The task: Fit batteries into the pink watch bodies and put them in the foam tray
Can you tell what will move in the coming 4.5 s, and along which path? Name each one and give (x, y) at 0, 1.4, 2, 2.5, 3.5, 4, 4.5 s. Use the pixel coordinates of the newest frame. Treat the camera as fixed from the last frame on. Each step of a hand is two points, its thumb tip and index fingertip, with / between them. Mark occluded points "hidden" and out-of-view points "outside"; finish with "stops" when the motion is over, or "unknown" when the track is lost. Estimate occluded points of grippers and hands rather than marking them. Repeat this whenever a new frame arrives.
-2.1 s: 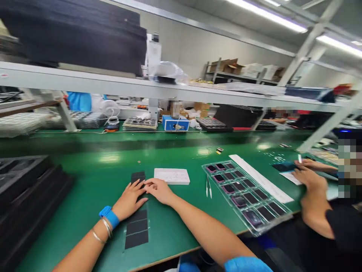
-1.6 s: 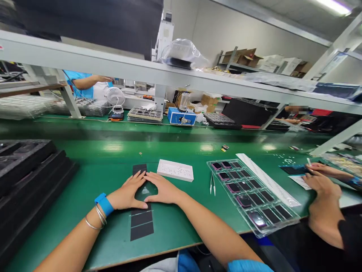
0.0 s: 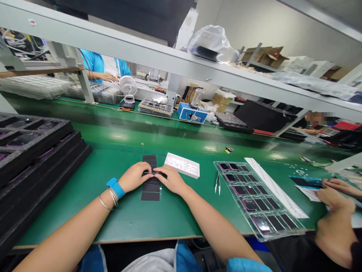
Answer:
clear sheet of black adhesive pads: (151, 186) (155, 171) (156, 166) (154, 165) (155, 164) stops
left hand: (153, 174)/(151, 174) (154, 172)/(152, 169) (154, 168)/(152, 164) (151, 163)/(149, 169) (150, 163)/(147, 162) (150, 164)/(149, 162) (153, 166)/(151, 161)
right hand: (155, 175)/(152, 171) (156, 175)/(156, 166) (158, 172)/(159, 161) (159, 171)/(160, 160) (163, 167)/(161, 163) (166, 166)/(162, 165) (167, 166)/(162, 165)

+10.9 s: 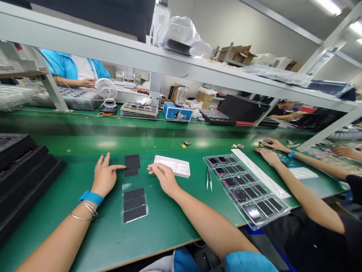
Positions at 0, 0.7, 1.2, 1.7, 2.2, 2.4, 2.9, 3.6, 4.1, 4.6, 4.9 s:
pink watch body with attached yellow-edged battery: (187, 143) (187, 143) (188, 145) (185, 144) (187, 127) (176, 129) (141, 180) (137, 179) (138, 181) (138, 179) (137, 178)
left hand: (117, 165)/(124, 166) (146, 177)/(145, 163) (144, 180)/(147, 162) (142, 179)/(146, 162) (145, 176)/(146, 161) (140, 168)/(140, 155) (139, 179)/(145, 170) (141, 185)/(139, 170) (142, 188)/(137, 172) (142, 183)/(137, 171) (140, 179)/(135, 170)
right hand: (154, 166)/(148, 167) (184, 137)/(186, 137) (183, 145)/(185, 141) (183, 145)/(183, 139) (182, 131)/(189, 121) (171, 137)/(179, 123) (142, 187)/(136, 169) (142, 183)/(142, 182) (142, 184)/(143, 182) (147, 177)/(147, 178) (166, 160)/(162, 161)

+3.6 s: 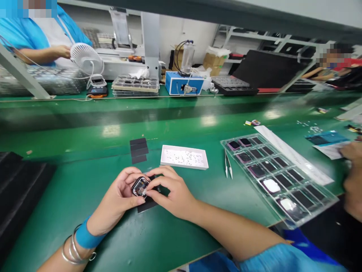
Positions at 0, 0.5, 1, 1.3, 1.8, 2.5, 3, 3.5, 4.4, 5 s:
pink watch body with attached yellow-edged battery: (140, 187) (142, 188) (142, 185) (139, 185) (145, 189) (133, 184) (141, 192) (150, 197) stops
left hand: (146, 198)/(141, 175) (149, 199)/(140, 177) (147, 193)/(139, 175) (143, 190)/(137, 173) (149, 199)/(142, 177) (134, 191)/(133, 167) (141, 199)/(147, 176) (152, 201)/(156, 182) (145, 188)/(153, 181) (148, 188)/(154, 184)
right hand: (147, 193)/(147, 192) (147, 192)/(148, 191) (153, 183)/(154, 184) (176, 155)/(171, 157) (155, 185)/(154, 190) (151, 188)/(149, 185) (157, 189)/(152, 177) (156, 184)/(147, 179) stops

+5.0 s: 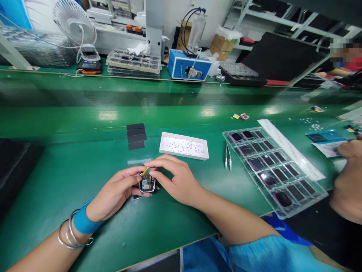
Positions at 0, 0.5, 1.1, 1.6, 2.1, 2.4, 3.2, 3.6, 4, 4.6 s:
pink watch body with attached yellow-edged battery: (147, 183) (146, 183) (146, 186) (146, 184) (146, 184) (146, 184) (129, 166) (133, 162) stops
left hand: (145, 175)/(152, 171) (142, 175)/(151, 169) (142, 177)/(154, 170) (144, 179)/(154, 173) (152, 179)/(156, 172) (151, 177)/(154, 174) (133, 160)/(136, 156) (135, 156)/(137, 151) stops
right hand: (154, 171)/(144, 167) (154, 171)/(144, 166) (153, 172)/(144, 167) (151, 173)/(143, 170) (152, 172)/(142, 168) (151, 171)/(143, 167) (158, 162)/(153, 161) (154, 164)/(151, 163) (156, 165)/(151, 165) (153, 164)/(153, 166)

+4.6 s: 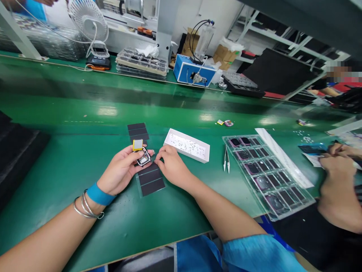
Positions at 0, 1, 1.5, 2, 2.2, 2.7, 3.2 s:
pink watch body with attached yellow-edged battery: (143, 156) (146, 168) (145, 169) (147, 169) (148, 168) (145, 164) (148, 167)
left hand: (145, 151)/(146, 145) (154, 163)/(156, 159) (155, 163)/(157, 159) (156, 164)/(157, 157) (155, 166)/(158, 157) (148, 162)/(152, 155) (153, 165)/(156, 154)
right hand: (157, 161)/(156, 162) (151, 170)/(156, 169) (151, 170)/(151, 168) (151, 166)/(153, 152) (156, 157)/(155, 159) (150, 167)/(146, 170) (149, 172)/(146, 153)

